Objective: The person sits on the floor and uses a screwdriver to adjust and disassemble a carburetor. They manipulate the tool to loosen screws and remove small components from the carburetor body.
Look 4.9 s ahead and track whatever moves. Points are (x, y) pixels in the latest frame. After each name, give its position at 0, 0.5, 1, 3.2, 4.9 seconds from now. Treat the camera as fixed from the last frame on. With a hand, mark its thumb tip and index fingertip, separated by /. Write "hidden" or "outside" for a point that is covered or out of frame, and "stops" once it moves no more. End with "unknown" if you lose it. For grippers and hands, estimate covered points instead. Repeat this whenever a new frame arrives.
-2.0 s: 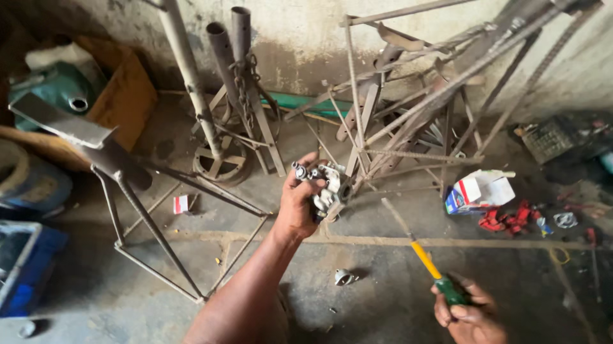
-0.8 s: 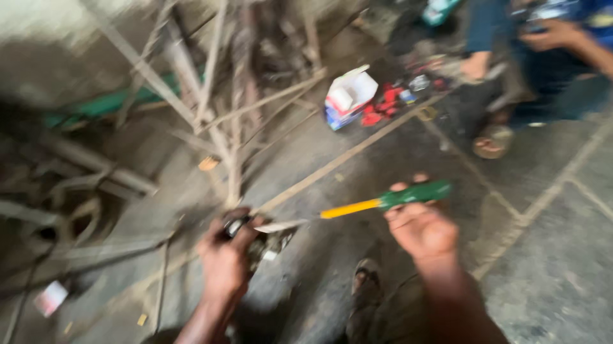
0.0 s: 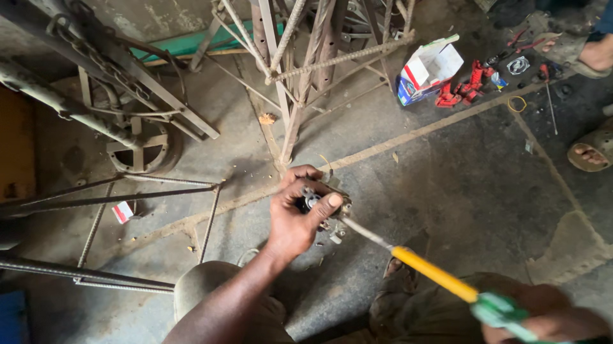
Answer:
metal carburetor: (326, 206) (334, 213) (333, 211) (334, 213) (354, 269)
green and yellow screwdriver: (450, 283) (399, 281) (374, 308) (375, 304) hidden
left hand: (340, 203)/(333, 193) (347, 214)/(339, 204) (343, 216)/(335, 206) (336, 215)/(332, 206) (347, 257)/(351, 255)
right hand: (554, 320)/(575, 293) (488, 341)/(489, 320) outside outside unknown

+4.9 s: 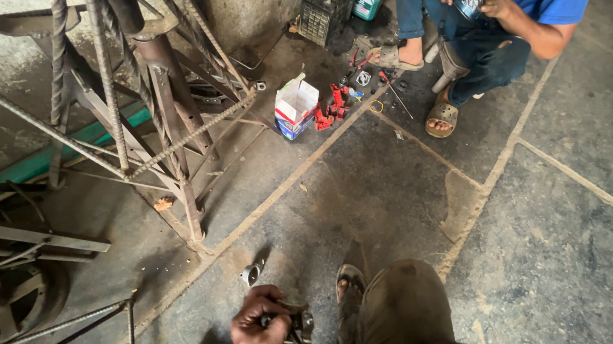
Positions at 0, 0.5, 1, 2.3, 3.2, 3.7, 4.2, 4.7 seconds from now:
metal carburetor: (290, 323) (291, 320) (273, 301) (268, 299) (253, 300) (179, 285) (219, 287) (259, 295)
green and yellow screwdriver: hidden hidden (298, 337) hidden outside (248, 315) (266, 324) (282, 296)
left hand: (280, 315)/(282, 311) (278, 306)/(282, 308) (263, 295)/(263, 288) (265, 302)/(254, 289) (241, 284)/(234, 272) (176, 277)/(165, 270) (208, 275)/(204, 267) (237, 274)/(244, 272)

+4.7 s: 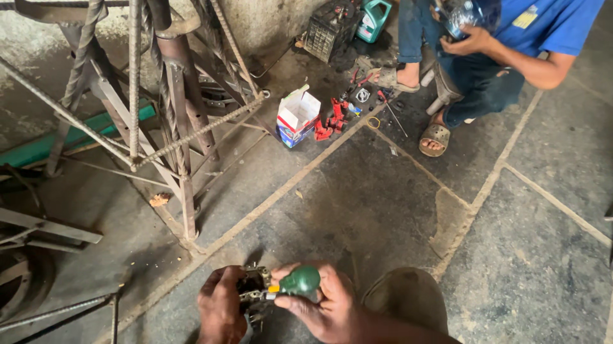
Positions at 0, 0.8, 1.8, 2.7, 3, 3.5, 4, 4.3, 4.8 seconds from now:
metal carburetor: (254, 291) (256, 297) (268, 299) (252, 302) (246, 301) (252, 302) (260, 301) (245, 295) (265, 296)
green and yellow screwdriver: (282, 287) (279, 265) (288, 259) (271, 255) (261, 258) (271, 259) (284, 260) (262, 266) (295, 258)
left hand: (234, 269)/(240, 268) (239, 269)/(247, 269) (250, 272)/(259, 270) (237, 270)/(248, 269) (231, 271)/(242, 267) (234, 270)/(244, 268) (241, 275)/(250, 269) (230, 271)/(241, 267) (250, 271)/(258, 271)
right hand: (283, 302)/(294, 276) (277, 283)/(272, 264) (284, 282)/(278, 260) (268, 275)/(263, 252) (259, 280)/(256, 256) (264, 279)/(260, 259) (273, 280)/(271, 258) (261, 280)/(253, 259) (292, 279)/(286, 248)

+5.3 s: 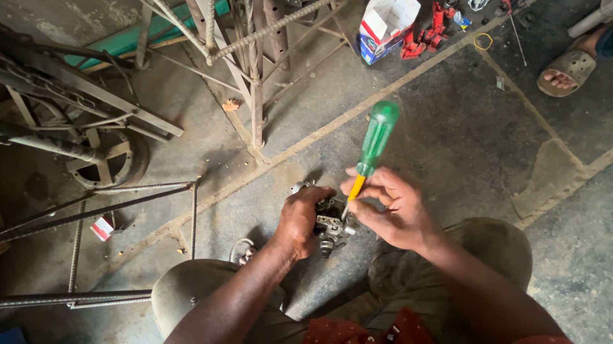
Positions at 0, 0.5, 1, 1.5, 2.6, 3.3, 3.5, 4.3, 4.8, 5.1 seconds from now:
metal carburetor: (330, 223) (337, 218) (343, 243) (362, 252) (326, 206) (270, 193) (247, 176) (241, 186) (284, 210) (289, 213)
green and yellow screwdriver: (360, 179) (370, 165) (395, 138) (455, 121) (406, 127) (397, 146) (390, 145) (393, 159) (410, 157) (411, 186)
left hand: (323, 189)/(333, 190) (324, 190)/(337, 189) (337, 199)/(334, 179) (373, 277)/(381, 243) (305, 178)/(343, 174) (249, 187)/(286, 172) (238, 177)/(262, 160) (251, 182)/(241, 158) (308, 228)/(279, 177) (315, 227)/(264, 171)
right hand: (355, 207)/(353, 172) (362, 187)/(359, 171) (379, 164)/(390, 131) (435, 140)/(455, 113) (397, 145)/(403, 116) (390, 164)/(394, 135) (383, 164)/(385, 138) (383, 162)/(387, 146) (400, 159)/(411, 132) (405, 183)/(426, 161)

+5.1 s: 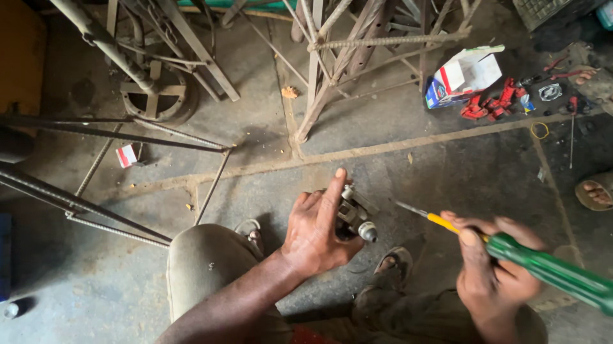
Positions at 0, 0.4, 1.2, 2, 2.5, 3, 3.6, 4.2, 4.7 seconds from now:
metal carburetor: (352, 217) (352, 217) (371, 233) (379, 236) (367, 231) (357, 220) (367, 223) (372, 236) (375, 237)
green and yellow screwdriver: (474, 238) (489, 247) (398, 238) (407, 241) (395, 241) (409, 224) (485, 270) (469, 261) (470, 258)
left hand: (354, 238)/(337, 168) (360, 243)/(359, 197) (375, 268)/(409, 278) (363, 280)/(373, 187) (357, 247)/(365, 202) (357, 221)/(356, 199) (373, 229)/(351, 188) (372, 223)/(365, 213) (368, 221)/(368, 220)
right hand: (469, 234)/(501, 221) (490, 244)/(521, 236) (407, 225)/(396, 224) (406, 259)/(409, 221) (400, 237)/(401, 231) (423, 208)/(412, 208) outside/(571, 271) (575, 276)/(536, 259) (573, 270)/(536, 259)

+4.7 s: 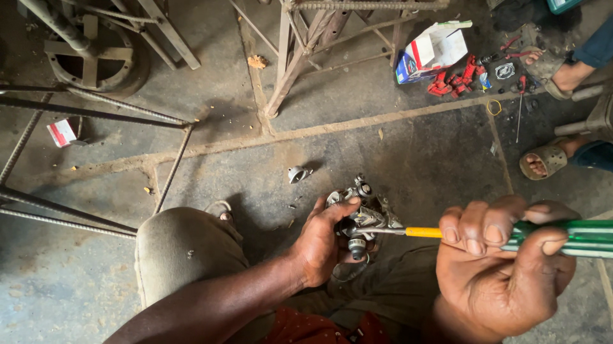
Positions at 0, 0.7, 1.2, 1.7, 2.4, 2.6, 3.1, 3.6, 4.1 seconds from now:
metal carburetor: (360, 216) (358, 216) (358, 216) (359, 217) (358, 216) (358, 215) (352, 205) (352, 202) (338, 201)
left hand: (354, 200)/(351, 198) (355, 201)/(350, 193) (356, 204)/(348, 186) (358, 208)/(347, 186) (356, 208)/(347, 184) (356, 208)/(347, 183) (354, 210)/(334, 177) (340, 193)/(331, 177) (322, 176)/(323, 177)
right hand: (561, 242)/(526, 232) (559, 239)/(527, 228) (554, 233)/(530, 224) (561, 239)/(532, 228) (564, 237)/(533, 227) (558, 234)/(532, 224) (525, 230)/(516, 223) (518, 222)/(507, 207) (521, 266)/(562, 219)

